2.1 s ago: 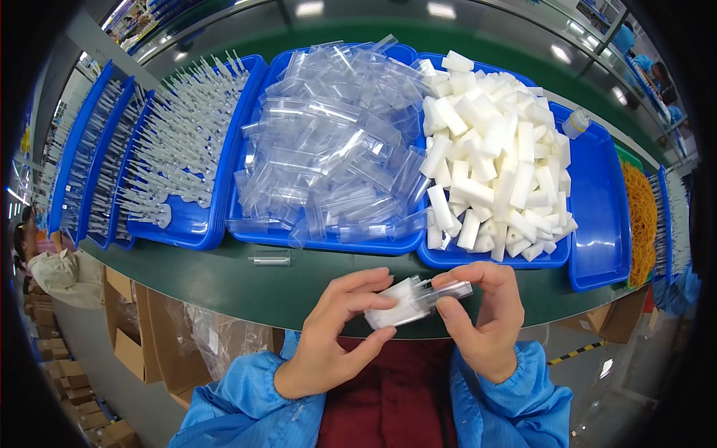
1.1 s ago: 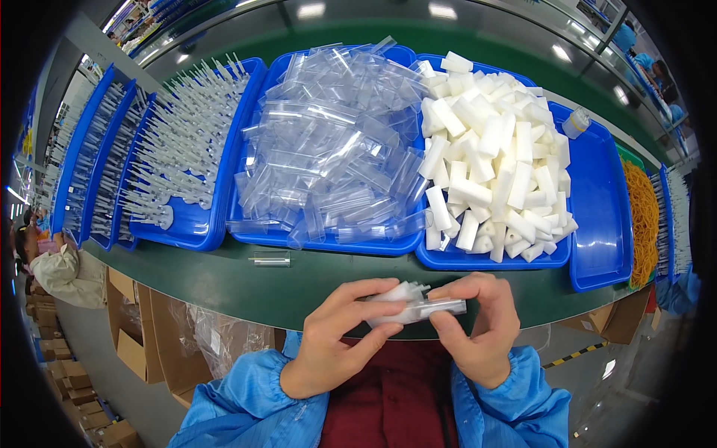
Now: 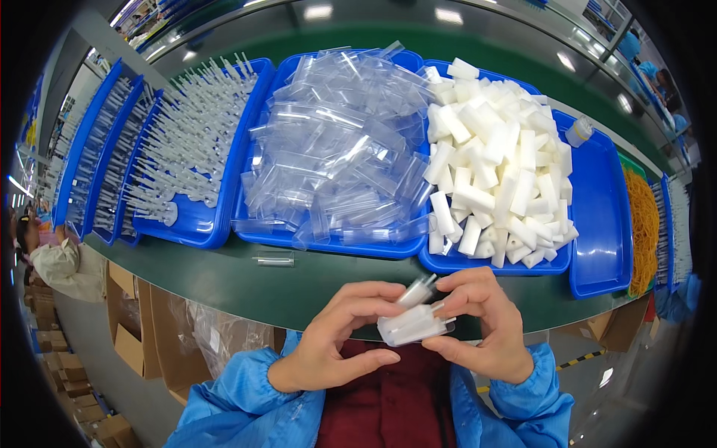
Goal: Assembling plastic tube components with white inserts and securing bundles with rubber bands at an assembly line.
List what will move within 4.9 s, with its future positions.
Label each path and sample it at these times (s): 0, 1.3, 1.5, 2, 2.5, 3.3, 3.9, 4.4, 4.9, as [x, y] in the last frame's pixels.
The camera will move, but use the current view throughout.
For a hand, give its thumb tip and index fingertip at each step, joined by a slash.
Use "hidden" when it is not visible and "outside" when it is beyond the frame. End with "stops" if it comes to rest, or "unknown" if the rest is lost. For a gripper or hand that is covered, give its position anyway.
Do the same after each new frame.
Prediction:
bundle of sleeved white inserts: [412, 317] [404, 304] [406, 306] [410, 311] [408, 309] [403, 319] [405, 333] [411, 328] [378, 307]
clear plastic sleeve: hidden [451, 311] [442, 318] [450, 321] [437, 322] [414, 335] hidden hidden hidden
left hand: [393, 354]/[396, 308] [398, 323]/[406, 302] [403, 324]/[408, 309] [405, 336]/[414, 321] [408, 334]/[416, 307] [385, 344]/[391, 296] [405, 346]/[423, 303] [441, 346]/[448, 318] [411, 331]/[398, 312]
right hand: [424, 349]/[437, 309] [438, 325]/[446, 301] [423, 334]/[441, 315] [433, 333]/[455, 306] [427, 332]/[444, 309] [419, 348]/[425, 326] [405, 352]/[405, 281] [414, 360]/[417, 302] [640, 264]/[646, 255]

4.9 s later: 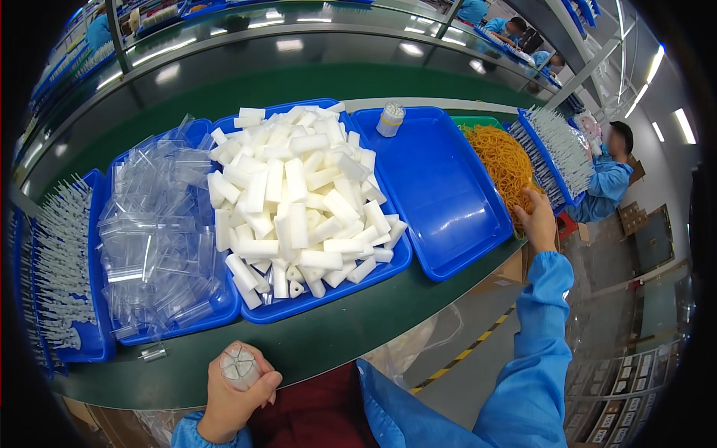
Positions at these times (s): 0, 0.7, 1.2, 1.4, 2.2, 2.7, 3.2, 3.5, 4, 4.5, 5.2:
bundle of sleeved white inserts: [240, 367] [249, 365] [250, 369] [251, 367] [257, 385] [196, 371] [283, 397] [286, 400] [271, 385] [280, 395] [286, 383]
yellow rubber band: hidden hidden [453, 229] [467, 217] [302, 376] [260, 391] [295, 384] [279, 405] [280, 382] [292, 401] [282, 365]
left hand: [278, 378]/[261, 365] [285, 378]/[273, 368] [289, 381]/[275, 370] [289, 382]/[273, 369] [305, 401]/[292, 387] [236, 375]/[226, 357] [315, 397]/[247, 317] [313, 397]/[254, 314] [305, 413]/[266, 332] [311, 423]/[264, 341] [297, 411]/[266, 330]
right hand: [523, 204]/[527, 193] [539, 177]/[540, 176] [470, 209]/[469, 205] [476, 209]/[476, 206] [294, 379]/[267, 341] [444, 373]/[350, 410] [302, 428]/[262, 354] [296, 417]/[256, 381] [300, 421]/[268, 369] [318, 417]/[282, 362] [306, 394]/[277, 346]

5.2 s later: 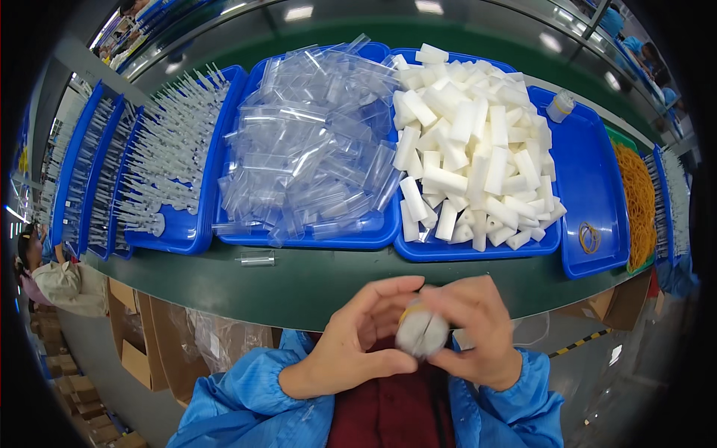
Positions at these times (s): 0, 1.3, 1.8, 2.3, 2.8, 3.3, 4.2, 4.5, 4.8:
bundle of sleeved white inserts: [421, 330] [604, 134] [557, 106] stops
yellow rubber band: [416, 310] [601, 134] hidden hidden hidden hidden hidden hidden hidden
white pronged plastic holder: hidden hidden hidden [182, 181] [292, 279] [382, 289] [379, 286] [395, 316] [390, 309]
white foam insert: [413, 198] [413, 198] [413, 198] [413, 198] [413, 198] [410, 199] [401, 312] [422, 283] [402, 319]
left hand: [415, 364]/[407, 268] [415, 343]/[422, 289] [312, 296]/[297, 259] [190, 208]/[184, 188] [286, 311]/[274, 294] [377, 320]/[386, 309] [370, 320]/[381, 309] [380, 347]/[394, 341] [377, 336]/[384, 322]
right hand: [416, 348]/[427, 288] [605, 137]/[614, 116] [569, 120]/[570, 91] [522, 237]/[515, 214] [433, 223]/[430, 190] [433, 232]/[417, 206] [406, 313]/[393, 291] [431, 284]/[431, 261] [418, 318]/[412, 289]

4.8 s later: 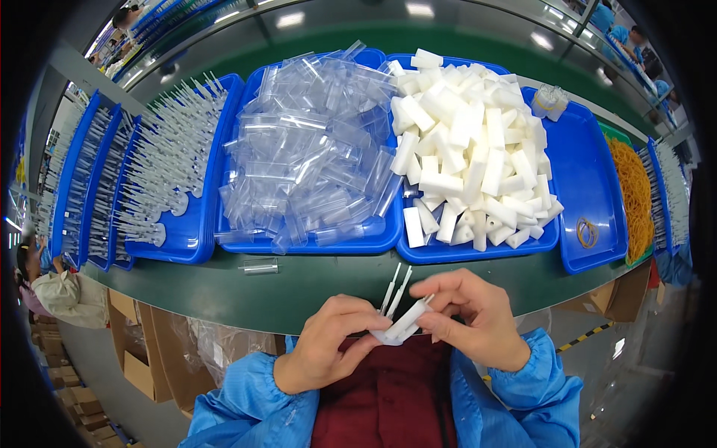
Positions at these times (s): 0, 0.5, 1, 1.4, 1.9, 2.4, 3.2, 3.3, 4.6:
white pronged plastic holder: [394, 311] [383, 297] [405, 313] [391, 316] [393, 303] [396, 300] [392, 304] [393, 304] [398, 325]
white foam insert: [408, 320] [396, 302] [417, 319] hidden hidden hidden hidden hidden hidden
white foam insert: [441, 185] [425, 182] [428, 265] [402, 327] [403, 304] hidden hidden hidden hidden
white foam insert: hidden hidden hidden hidden hidden [433, 278] [424, 298] [419, 300] hidden
left hand: [383, 338]/[390, 324] [372, 331]/[390, 319] [382, 355]/[407, 338] [381, 341]/[385, 326] [378, 337]/[385, 325] [380, 333]/[397, 324] [373, 348]/[397, 331] [373, 346]/[398, 329] [375, 350]/[382, 334]
right hand: [423, 318]/[416, 291] [452, 198]/[439, 172] [438, 263]/[438, 238] [410, 332]/[403, 311] [500, 215]/[483, 192] [443, 281]/[438, 242] [445, 292]/[440, 278] [439, 296]/[434, 283] [422, 329]/[415, 301]

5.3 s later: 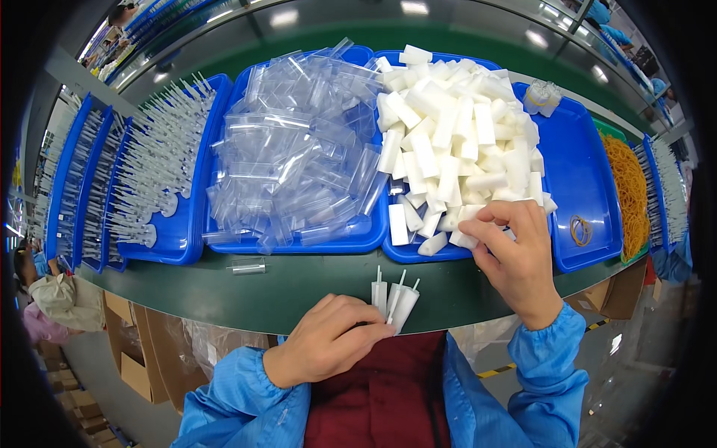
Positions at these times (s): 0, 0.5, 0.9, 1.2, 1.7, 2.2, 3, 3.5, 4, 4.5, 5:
white pronged plastic holder: [392, 305] [389, 306] [394, 313] [397, 319] [390, 318] [392, 314] [384, 310] [385, 308] [386, 309] [390, 312] [397, 324]
white foam insert: [465, 237] [425, 279] [416, 298] [415, 312] [401, 323] [395, 326] hidden hidden hidden hidden hidden
white foam insert: [432, 244] [432, 244] [432, 244] [432, 244] [432, 244] [432, 244] [427, 243] [425, 254] [396, 314] [396, 308] [401, 337]
left hand: [374, 338]/[391, 326] [368, 344]/[389, 334] [369, 358]/[393, 342] [368, 357]/[391, 347] [362, 339]/[375, 330] [363, 339]/[376, 329] [366, 348]/[386, 331] [365, 342]/[389, 332] [368, 346]/[390, 335] [366, 354]/[392, 338] [372, 344]/[372, 339]
right hand: [487, 243]/[472, 226] [430, 286]/[424, 247] [430, 293]/[418, 264] [428, 310]/[412, 278] [422, 319]/[403, 291] [414, 325]/[398, 311] [448, 263]/[445, 248] [436, 263]/[423, 245] [407, 320]/[389, 292] [413, 307]/[402, 280] [406, 347]/[411, 321]

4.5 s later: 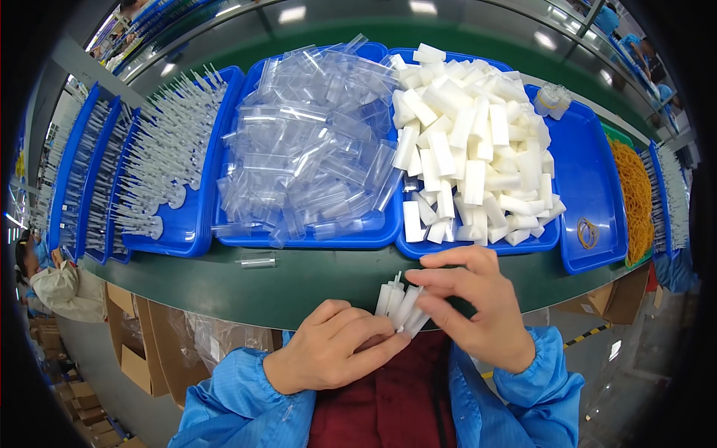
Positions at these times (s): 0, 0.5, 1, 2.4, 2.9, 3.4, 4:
white pronged plastic holder: [401, 309] [408, 321] [413, 324] [377, 293] [382, 298] [394, 302] [392, 300]
white foam insert: [409, 305] [413, 333] hidden hidden hidden hidden hidden
clear plastic sleeve: hidden hidden hidden [397, 201] [430, 293] [429, 306] [425, 305]
left hand: [376, 350]/[402, 335] [382, 340]/[383, 336] [393, 352]/[402, 303] [371, 311]/[375, 284] [381, 312]/[385, 287] [384, 312]/[393, 295] [393, 318]/[399, 290]
right hand: [425, 304]/[415, 277] [418, 344]/[424, 318] [423, 349]/[439, 326] [407, 224]/[388, 166] [420, 302]/[448, 272] [422, 315]/[453, 282] [417, 313]/[441, 281]

